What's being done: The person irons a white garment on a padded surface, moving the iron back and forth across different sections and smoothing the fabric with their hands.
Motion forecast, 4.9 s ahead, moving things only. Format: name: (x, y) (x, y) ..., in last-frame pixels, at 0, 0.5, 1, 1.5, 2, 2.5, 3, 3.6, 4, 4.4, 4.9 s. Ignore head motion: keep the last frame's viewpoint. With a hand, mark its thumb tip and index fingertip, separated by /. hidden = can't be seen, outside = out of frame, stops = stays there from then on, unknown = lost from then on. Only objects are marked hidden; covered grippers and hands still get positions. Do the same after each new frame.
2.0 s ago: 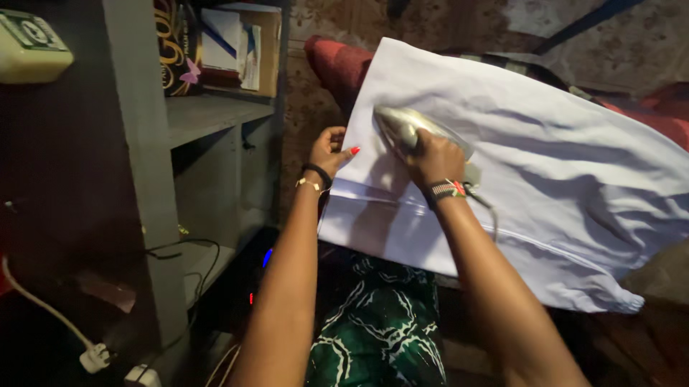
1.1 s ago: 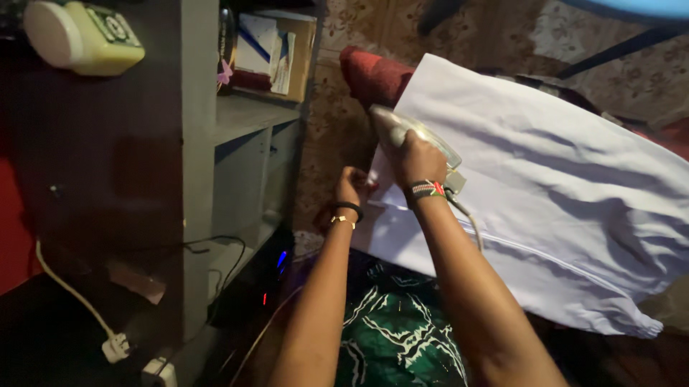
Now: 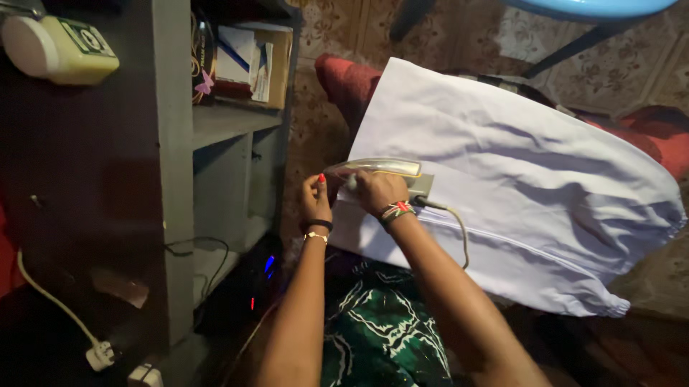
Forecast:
silver electric iron: (379, 176) (498, 198) (441, 154) (442, 148) (546, 179) (515, 203) (553, 159) (511, 181) (568, 182) (484, 172) (506, 125)
left hand: (322, 179)/(319, 181) (372, 211)/(376, 185) (377, 179)/(377, 177) (378, 185)/(379, 177) (374, 179)/(375, 177) (374, 181)/(375, 177) (373, 181)/(374, 180) (392, 135)/(385, 133) (413, 89)/(389, 81) (406, 87)/(389, 96) (409, 101)/(399, 94)
right hand: (361, 184)/(362, 180) (491, 211)/(497, 192) (425, 164)/(434, 148) (428, 157)/(438, 144) (549, 164)/(561, 165) (508, 217)/(509, 200) (557, 141)/(566, 143) (501, 189)/(511, 176) (576, 161)/(600, 179) (466, 187)/(480, 166) (502, 128)/(520, 120)

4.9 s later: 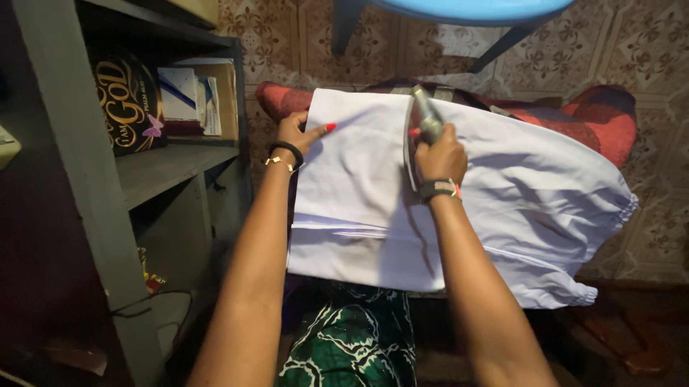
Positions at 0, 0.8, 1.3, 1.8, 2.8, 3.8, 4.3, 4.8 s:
silver electric iron: (426, 138) (512, 208) (515, 231) (511, 186) (600, 251) (582, 223) (673, 292) (650, 290)
white garment with elastic waistband: (449, 199) (449, 199) (449, 199) (449, 199) (449, 199) (449, 199) (449, 199) (443, 180)
left hand: (332, 127)/(324, 120) (318, 162)/(315, 146) (313, 164)/(310, 142) (311, 161)/(303, 141) (407, 222)/(433, 163) (389, 186)/(423, 163) (375, 214)/(349, 185) (308, 196)/(285, 196)
right hand: (423, 141)/(439, 131) (487, 208)/(504, 201) (476, 218)/(490, 208) (467, 173)/(480, 168) (591, 233)/(576, 243) (582, 214)/(593, 237) (682, 286)/(651, 287) (606, 257)/(613, 260)

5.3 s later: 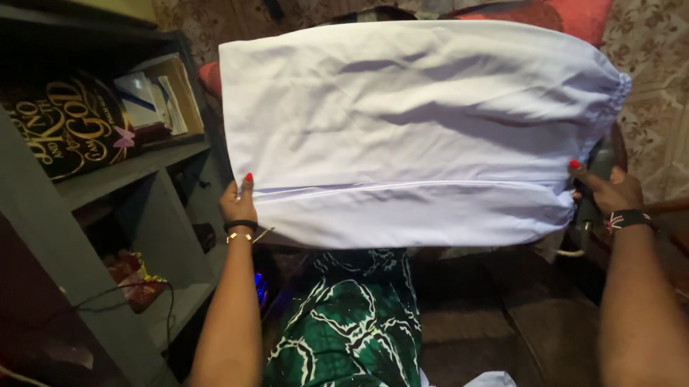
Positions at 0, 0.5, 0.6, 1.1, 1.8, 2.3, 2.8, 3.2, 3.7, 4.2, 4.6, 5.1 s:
silver electric iron: (599, 177) (599, 177) (599, 177) (611, 184) (498, 155) (506, 147) (520, 159) (543, 146) (507, 148) (462, 142) (439, 139) (528, 159)
white garment with elastic waistband: (415, 137) (412, 139) (408, 140) (398, 141) (395, 148) (391, 144) stops
left hand: (251, 177)/(246, 179) (234, 182)/(233, 186) (225, 184)/(223, 187) (229, 165)/(217, 160) (357, 71)/(360, 33) (354, 58)/(346, 26) (387, 198)/(366, 143) (384, 198)/(354, 135) (376, 220)/(352, 138) (366, 215)/(353, 138) (351, 198)/(347, 134) (365, 220)/(346, 137)
right hand: (573, 167)/(591, 179) (586, 183)/(613, 198) (577, 181)/(597, 184) (600, 206)/(617, 187) (493, 174)/(497, 162) (488, 168)/(490, 152) (498, 188)/(495, 157) (531, 171)/(528, 150) (491, 183)/(491, 163) (458, 164)/(457, 145) (431, 163)/(433, 149) (520, 195)/(514, 176)

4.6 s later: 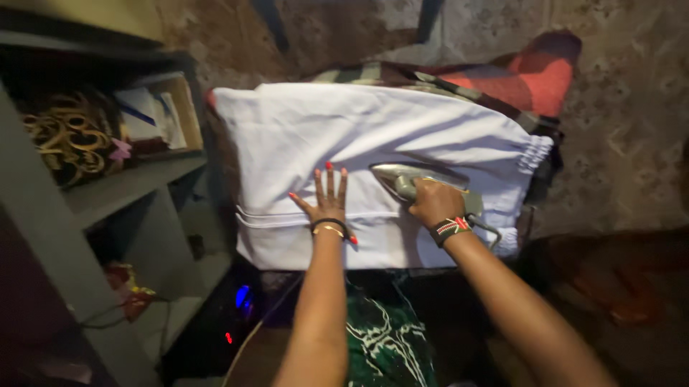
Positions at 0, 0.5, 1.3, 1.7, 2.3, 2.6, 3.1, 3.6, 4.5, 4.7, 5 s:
silver electric iron: (425, 187) (495, 208) (414, 200) (445, 201) (465, 189) (421, 183) (442, 186) (430, 196) (418, 188) (409, 202) (417, 202)
left hand: (342, 222)/(342, 167) (355, 245)/(341, 169) (349, 241)/(344, 173) (354, 246)/(343, 174) (357, 247)/(344, 172) (356, 245)/(344, 172) (357, 248)/(345, 174) (353, 248)/(343, 175) (319, 214)/(338, 173) (332, 231)/(335, 174) (337, 236)/(320, 182)
right hand: (416, 199)/(418, 186) (490, 229)/(485, 213) (404, 209)/(404, 197) (435, 223)/(434, 200) (458, 212)/(451, 193) (414, 196)/(412, 179) (437, 203)/(437, 192) (421, 211)/(421, 196) (412, 198)/(414, 183) (403, 220)/(406, 209) (409, 214)/(412, 200)

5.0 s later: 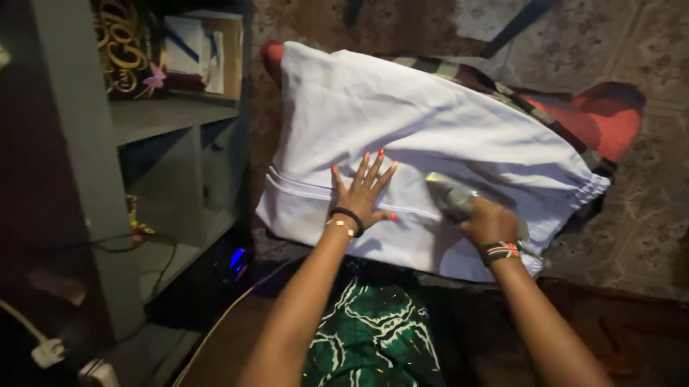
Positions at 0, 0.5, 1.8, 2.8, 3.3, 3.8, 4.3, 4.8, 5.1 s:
silver electric iron: (474, 210) (431, 183) (429, 171) (472, 178) (444, 143) (427, 132) (414, 155) (420, 87) (449, 107)
left hand: (389, 222)/(390, 165) (305, 121)/(296, 114) (273, 103)/(257, 86) (460, 79)/(461, 62) (432, 73)/(424, 68) (410, 73)/(408, 63) (388, 165)/(351, 96) (386, 178)/(342, 107) (392, 178)/(344, 102)
right hand: (466, 219)/(472, 206) (422, 193)/(424, 179) (425, 183)/(432, 164) (468, 191)/(474, 178) (430, 151)/(451, 143) (417, 129)/(434, 130) (401, 161)/(425, 157) (416, 90)/(434, 83) (439, 118)/(456, 106)

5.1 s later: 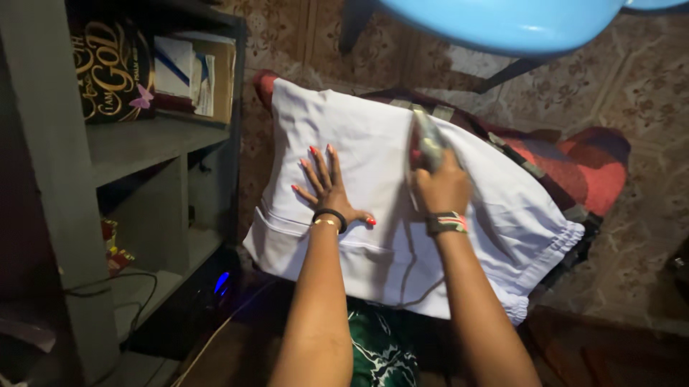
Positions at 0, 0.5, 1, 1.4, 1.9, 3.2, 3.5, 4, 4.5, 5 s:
silver electric iron: (431, 157) (459, 215) (432, 146) (406, 145) (476, 205) (526, 206) (514, 228) (493, 208) (515, 184) (523, 205)
left hand: (374, 224)/(326, 148) (374, 224)/(326, 148) (372, 224)/(325, 152) (363, 216)/(325, 148) (370, 223)/(323, 146) (440, 279)/(458, 238) (442, 279)/(460, 237) (434, 276)/(454, 231) (403, 233)/(406, 165) (400, 229)/(404, 164)
right hand: (421, 168)/(437, 156) (449, 213)/(468, 216) (423, 138)/(435, 143) (398, 158)/(414, 151) (474, 191)/(489, 196) (510, 201)/(519, 201) (495, 224)/(506, 222) (479, 203)/(494, 197) (504, 174)/(516, 180) (513, 192)/(520, 194)

